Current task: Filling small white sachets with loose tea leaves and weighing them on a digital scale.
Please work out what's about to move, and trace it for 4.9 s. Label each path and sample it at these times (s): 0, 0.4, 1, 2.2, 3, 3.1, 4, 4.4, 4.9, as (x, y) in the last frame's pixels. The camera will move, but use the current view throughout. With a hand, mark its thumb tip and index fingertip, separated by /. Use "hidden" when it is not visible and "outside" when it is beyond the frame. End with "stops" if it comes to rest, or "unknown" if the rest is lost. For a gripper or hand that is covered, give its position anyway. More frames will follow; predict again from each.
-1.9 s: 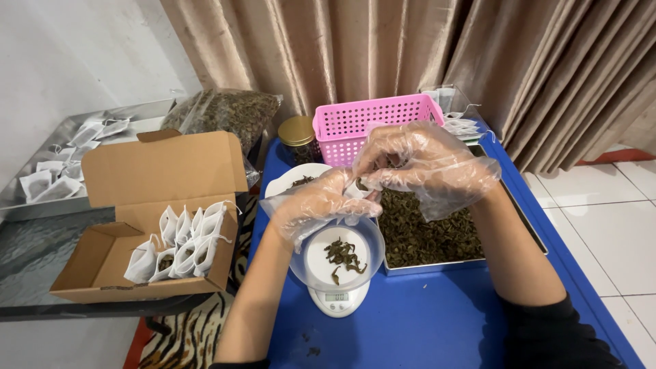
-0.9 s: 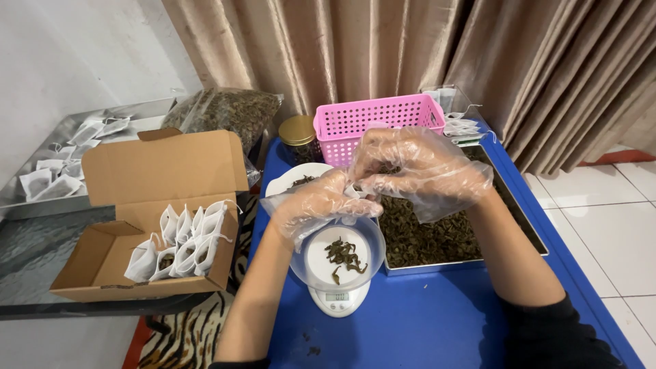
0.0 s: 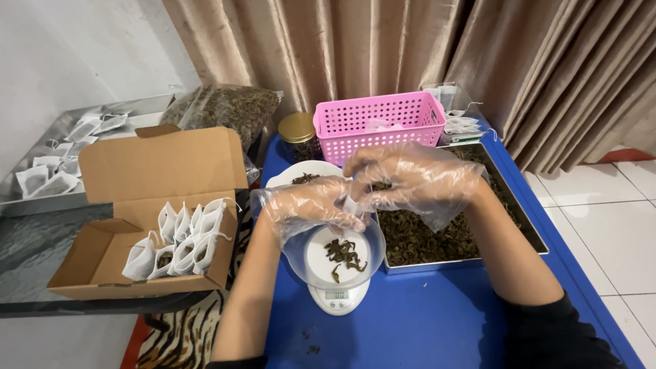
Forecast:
small white drawstring sachet: (353, 205) (343, 193) (344, 179) (356, 186) (351, 183) (350, 184) (345, 196) (324, 147) (328, 150)
left hand: (368, 239)/(378, 209) (359, 235)/(362, 211) (371, 212)/(373, 191) (371, 213)/(371, 200) (372, 210)/(377, 189) (363, 205)/(388, 164) (364, 181)/(377, 182) (348, 152)/(345, 152) (356, 157)/(348, 157)
right hand: (357, 199)/(355, 197) (361, 214)/(345, 201) (340, 241)/(343, 233) (378, 167)/(367, 170) (368, 184)/(357, 182) (361, 188)/(355, 184) (357, 186)/(342, 167) (362, 180)/(357, 178) (331, 259)/(331, 251)

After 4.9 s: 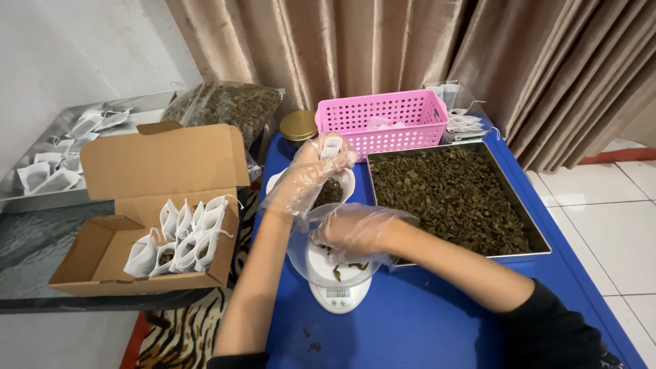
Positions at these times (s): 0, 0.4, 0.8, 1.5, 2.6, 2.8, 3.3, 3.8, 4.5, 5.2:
small white drawstring sachet: (331, 148) (338, 156) (343, 163) (351, 177) (351, 187) (347, 188) (349, 190) (329, 155) (333, 159) (349, 183)
left hand: (359, 156)/(351, 155) (370, 173)/(358, 170) (372, 187)/(365, 174) (376, 208)/(369, 196) (370, 192)/(375, 187) (368, 198)/(372, 194) (360, 202)/(373, 187) (355, 165)/(350, 165) (363, 171)/(351, 173) (381, 205)/(375, 194)
right hand: (333, 257)/(333, 250) (335, 244)/(330, 243) (350, 203)/(342, 203) (359, 168)/(354, 164) (356, 187)/(334, 162) (353, 189)/(331, 163) (355, 186)/(339, 177) (355, 229)/(350, 229) (340, 244)/(341, 243) (364, 168)/(358, 158)

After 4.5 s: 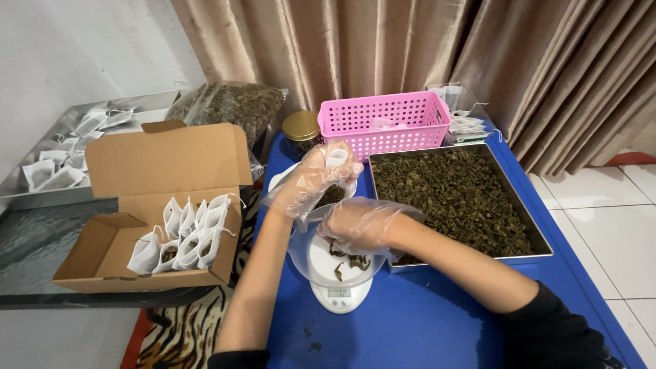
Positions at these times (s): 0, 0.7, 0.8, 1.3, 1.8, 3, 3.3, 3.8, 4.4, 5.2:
small white drawstring sachet: (336, 158) (351, 182) (352, 183) (353, 179) (353, 179) (341, 168) (342, 165) (343, 166) (343, 167) (352, 177)
left hand: (366, 170)/(354, 172) (383, 204)/(377, 193) (387, 208)/(376, 199) (379, 205)/(371, 196) (381, 206)/(375, 194) (362, 183)/(358, 176) (369, 180)/(369, 173) (366, 184)/(364, 178) (373, 182)/(367, 178) (379, 200)/(375, 186)
right hand: (342, 243)/(343, 242) (367, 167)/(361, 157) (365, 165)/(360, 154) (357, 171)/(351, 161) (356, 175)/(349, 169) (355, 174)/(356, 178) (357, 252)/(350, 242) (355, 245)/(355, 246) (350, 240)/(348, 237) (381, 165)/(373, 166)

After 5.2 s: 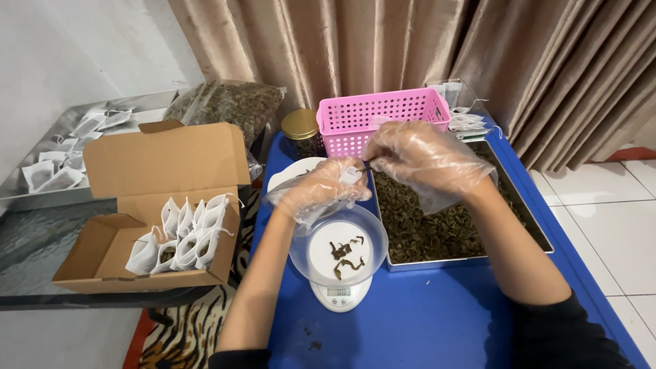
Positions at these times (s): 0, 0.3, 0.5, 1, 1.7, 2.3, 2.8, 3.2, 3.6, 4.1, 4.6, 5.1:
small white drawstring sachet: (351, 176) (355, 179) (356, 180) (353, 176) (351, 174) (363, 177) (359, 174) (362, 173) (360, 160) (348, 158) stops
left hand: (377, 199)/(374, 185) (385, 202)/(379, 186) (384, 199)/(382, 185) (381, 194)/(384, 178) (376, 198)/(383, 168) (366, 158)/(365, 153) (368, 157)/(364, 152) (374, 162)/(371, 155) (378, 180)/(375, 159) (371, 174)/(368, 165) (366, 172)/(357, 157) (369, 173)/(360, 160)
right hand: (379, 165)/(371, 165) (372, 169)/(364, 172) (369, 174)/(362, 176) (367, 170)/(360, 166) (357, 183)/(356, 181) (376, 164)/(375, 168) (376, 167)/(371, 172) (371, 170)/(372, 176) (371, 165)/(363, 170) (372, 168)/(370, 165) (346, 265)/(333, 248) (337, 244)/(336, 243)

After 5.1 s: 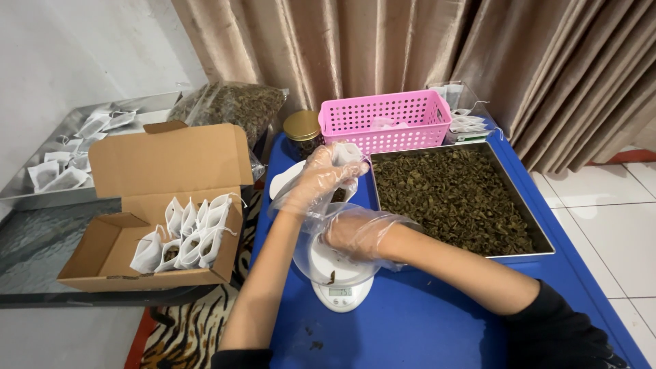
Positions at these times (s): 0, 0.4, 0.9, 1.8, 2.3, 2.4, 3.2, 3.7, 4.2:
small white drawstring sachet: (347, 156) (348, 158) (354, 171) (357, 174) (356, 174) (356, 173) (356, 173) (354, 172) (344, 162)
left hand: (370, 174)/(361, 161) (369, 173)/(362, 164) (369, 184)/(365, 177) (376, 191)/(373, 183) (376, 191)/(372, 184) (374, 191)/(370, 183) (379, 193)/(373, 183) (377, 188)/(377, 177) (367, 180)/(361, 173)
right hand: (338, 245)/(338, 243) (343, 240)/(341, 244) (372, 178)/(368, 177) (375, 163)/(367, 161) (372, 161)/(367, 158) (373, 162)/(368, 159) (370, 168)/(362, 169) (367, 176)/(361, 172) (362, 181)/(356, 184)

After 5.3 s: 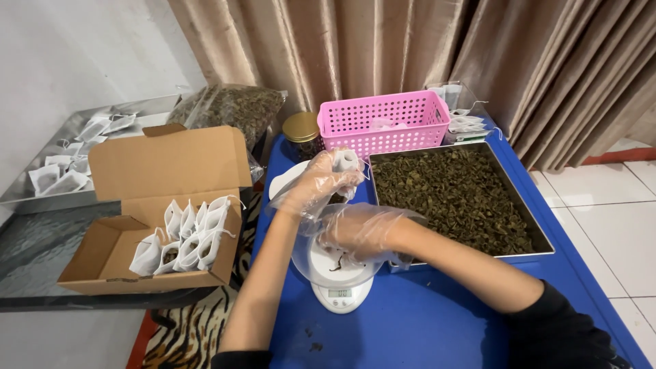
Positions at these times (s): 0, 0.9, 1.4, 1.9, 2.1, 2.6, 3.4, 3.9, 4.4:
small white drawstring sachet: (346, 164) (352, 169) (363, 176) (364, 180) (362, 178) (355, 164) (357, 163) (360, 171) (360, 164)
left hand: (366, 180)/(361, 175) (377, 184)/(374, 172) (371, 193)/(370, 177) (372, 194)/(371, 175) (379, 191)/(374, 181) (376, 180)/(373, 175) (357, 149)/(357, 146) (370, 168)/(370, 165) (367, 160)/(366, 156)
right hand: (346, 257)/(337, 248) (377, 180)/(372, 184) (390, 179)/(392, 181) (380, 177)/(381, 181) (373, 171)/(373, 174) (371, 169)/(365, 169) (373, 153)/(367, 154) (374, 165)/(367, 169) (372, 159)/(364, 161)

